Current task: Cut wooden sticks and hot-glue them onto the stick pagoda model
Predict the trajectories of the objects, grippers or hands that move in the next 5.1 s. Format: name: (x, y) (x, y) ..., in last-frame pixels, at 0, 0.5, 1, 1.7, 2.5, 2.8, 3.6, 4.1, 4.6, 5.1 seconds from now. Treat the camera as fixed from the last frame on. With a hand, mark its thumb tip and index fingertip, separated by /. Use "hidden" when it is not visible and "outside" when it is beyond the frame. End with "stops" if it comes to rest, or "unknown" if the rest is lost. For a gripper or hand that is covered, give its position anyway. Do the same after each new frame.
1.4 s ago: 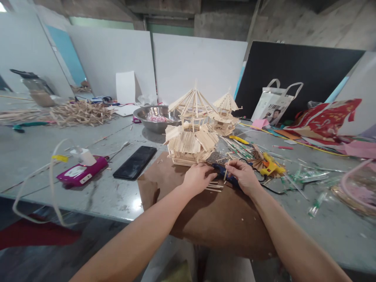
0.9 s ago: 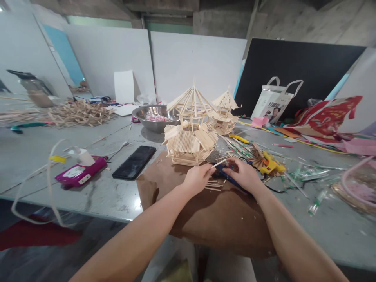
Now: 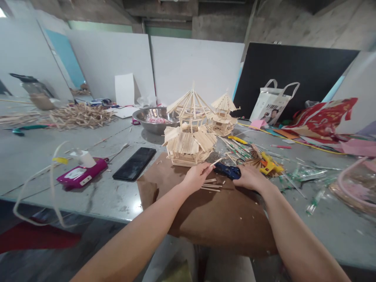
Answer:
blue-handled cutter: (229, 172) (232, 161) (227, 165) (227, 165) (225, 165) (225, 165) (230, 162) (225, 172) (230, 179) (230, 179)
thin wooden stick: (214, 163) (214, 163) (213, 165) (213, 164) (211, 163) (211, 163) (217, 166) (208, 166) (213, 166) (194, 148)
left hand: (212, 167)/(214, 169) (212, 167)/(212, 172) (211, 167)/(212, 173) (212, 167)/(211, 174) (210, 166)/(208, 173) (210, 166)/(210, 172) (214, 169)/(215, 173) (215, 170)/(212, 172) (208, 165)/(207, 166) (197, 151)/(197, 157)
right hand: (235, 180)/(237, 172) (236, 172)/(233, 157) (231, 175)/(228, 160) (232, 176)/(228, 163) (230, 175)/(227, 168) (229, 174)/(228, 170) (228, 169)/(238, 166) (219, 173)/(216, 169) (224, 168)/(222, 173) (231, 163)/(228, 159)

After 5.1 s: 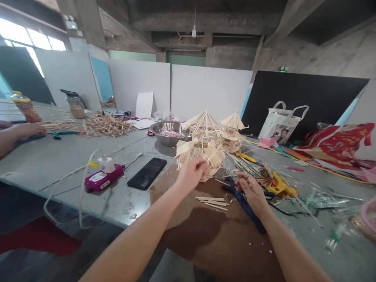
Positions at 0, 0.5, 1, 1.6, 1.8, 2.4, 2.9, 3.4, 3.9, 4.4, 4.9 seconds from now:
thin wooden stick: (206, 162) (196, 140) (197, 140) (197, 138) (197, 139) (196, 138) (196, 138) (196, 140) (231, 186) (230, 177) (221, 171)
left hand: (209, 165)/(208, 171) (200, 137)/(199, 139) (199, 135)/(196, 137) (200, 135)/(196, 135) (200, 135)/(196, 135) (200, 137)/(197, 135) (200, 136)/(196, 134) (198, 137)/(196, 139) (218, 184)/(217, 189) (231, 174)/(229, 178) (221, 173)/(220, 178)
right hand: (241, 180)/(237, 175) (231, 188)/(229, 189) (230, 189)/(228, 189) (229, 189)/(228, 190) (230, 189)/(228, 190) (230, 189)/(228, 191) (230, 189)/(228, 191) (230, 189)/(228, 191) (236, 187)/(233, 175) (235, 187)/(234, 201) (235, 205)/(241, 180)

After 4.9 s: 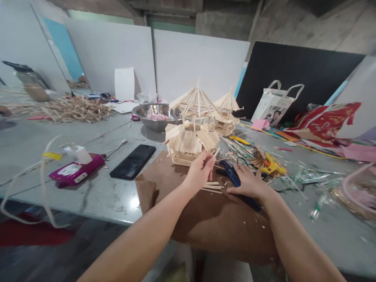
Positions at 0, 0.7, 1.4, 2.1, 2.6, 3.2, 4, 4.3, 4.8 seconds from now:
blue-handled cutter: (234, 178) (232, 168) (232, 167) (232, 167) (233, 167) (232, 167) (228, 168) stops
thin wooden stick: (214, 156) (216, 159) (220, 164) (220, 164) (220, 165) (220, 165) (217, 167) (216, 167) (219, 169)
left hand: (214, 159)/(213, 164) (215, 162)/(215, 167) (218, 167)/(215, 175) (218, 168)/(216, 174) (219, 168)/(217, 175) (220, 169)/(218, 176) (219, 169)/(220, 171) (220, 170)/(223, 172) (225, 171)/(221, 180)
right hand: (228, 189)/(234, 164) (241, 177)/(237, 164) (231, 175)/(229, 163) (231, 175)/(230, 164) (232, 175)/(229, 165) (232, 174)/(230, 166) (227, 176)/(228, 169) stops

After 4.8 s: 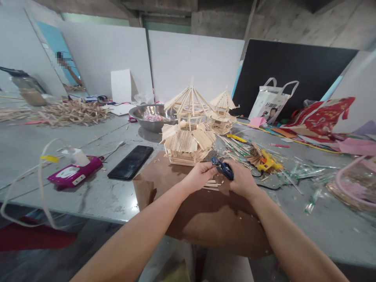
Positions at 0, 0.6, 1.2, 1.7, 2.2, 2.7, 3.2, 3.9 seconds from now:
left hand: (220, 169)/(216, 178) (220, 170)/(215, 178) (221, 168)/(217, 176) (220, 168)/(220, 174) (218, 172)/(217, 181) (216, 176)/(217, 185) (215, 173)/(216, 183) (218, 169)/(220, 173)

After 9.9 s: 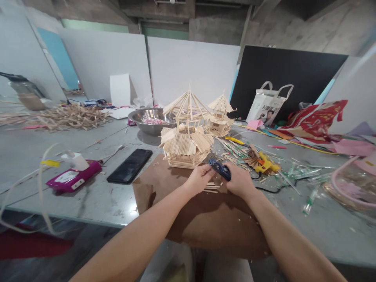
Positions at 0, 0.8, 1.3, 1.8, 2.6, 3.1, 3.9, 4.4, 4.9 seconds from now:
blue-handled cutter: (222, 169) (220, 174) (221, 168) (222, 170) (243, 163) (236, 165) (225, 169) stops
left hand: (218, 171)/(219, 176) (214, 175)/(215, 183) (218, 170)/(219, 175) (217, 171)/(215, 178) (215, 166)/(215, 173) (216, 168)/(215, 175) (218, 170)/(212, 179) (218, 172)/(221, 175) (218, 172)/(222, 173)
right hand: (224, 177)/(222, 169) (221, 181)/(219, 173) (222, 175)/(222, 167) (220, 177)/(220, 168) (240, 160)/(236, 156) unknown

